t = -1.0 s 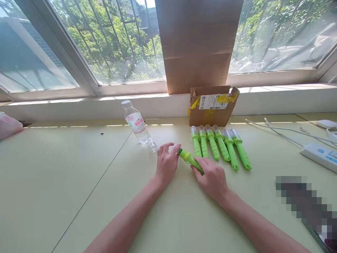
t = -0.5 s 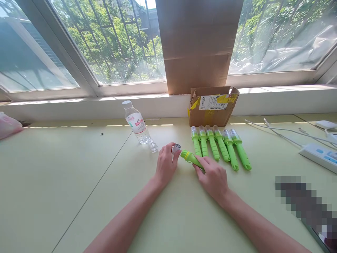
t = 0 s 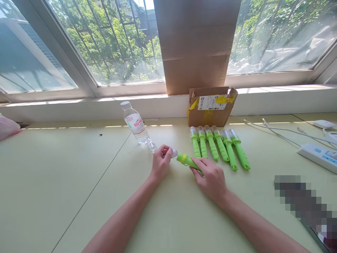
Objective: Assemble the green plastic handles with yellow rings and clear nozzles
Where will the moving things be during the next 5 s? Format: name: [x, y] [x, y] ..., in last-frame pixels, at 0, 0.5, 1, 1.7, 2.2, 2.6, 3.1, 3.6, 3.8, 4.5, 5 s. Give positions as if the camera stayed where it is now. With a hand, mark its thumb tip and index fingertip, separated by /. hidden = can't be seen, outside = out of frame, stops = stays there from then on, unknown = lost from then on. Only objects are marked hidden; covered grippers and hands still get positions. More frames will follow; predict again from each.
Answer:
green plastic handle with yellow ring: [189, 162] [187, 165] [190, 161] [193, 161] [198, 161] [197, 161] [199, 161] [206, 160] [209, 161] [208, 162] [195, 163]
white nozzle tip with red dot: [173, 153] [172, 158] [174, 152] [177, 150] [183, 149] [183, 150] [185, 150] [198, 145] [205, 146] [206, 146] [178, 152]
clear plastic cap: [152, 147] [152, 147] [152, 147] [152, 147] [152, 147] [156, 148] [162, 150] [167, 151] [167, 151] stops
left hand: [173, 149]/[173, 155] [176, 151]/[174, 159] [179, 151]/[177, 150] [179, 152]/[177, 145] [168, 150]/[165, 144] [169, 152]/[164, 144] [168, 152]/[169, 148] [168, 152]/[169, 149] [168, 153]/[169, 147] [171, 149]/[166, 141] [163, 145]/[162, 142]
right hand: [194, 167]/[190, 159] [193, 170]/[189, 162] [196, 166]/[193, 158] [195, 166]/[195, 160] [200, 166]/[203, 168] [200, 167]/[204, 169] [200, 167]/[205, 168] [201, 164]/[208, 169] [200, 162]/[210, 170] [197, 163]/[209, 172] [196, 167]/[199, 171]

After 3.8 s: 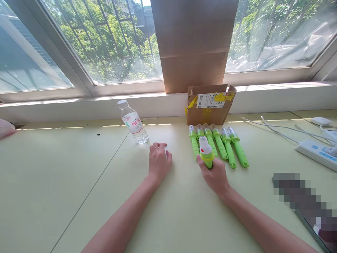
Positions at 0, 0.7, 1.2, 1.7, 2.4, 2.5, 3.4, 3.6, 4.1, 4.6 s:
green plastic handle with yellow ring: [208, 160] [207, 160] [194, 162] [191, 163] stops
white nozzle tip with red dot: [204, 144] [205, 144] [177, 151] [174, 153] [173, 154] [173, 154] [175, 152] stops
clear plastic cap: [166, 150] [165, 147] [164, 148] [163, 149] [167, 152] [169, 153] [172, 150] stops
left hand: [167, 152]/[167, 146] [170, 148]/[165, 140] [162, 144]/[160, 141] [157, 143]/[155, 144] [169, 146]/[163, 145] [171, 147]/[165, 146] [172, 148]/[169, 146] stops
right hand: [199, 160]/[209, 168] [196, 162]/[208, 170] [195, 166]/[198, 169] [195, 166]/[193, 163] [194, 167]/[193, 163] stops

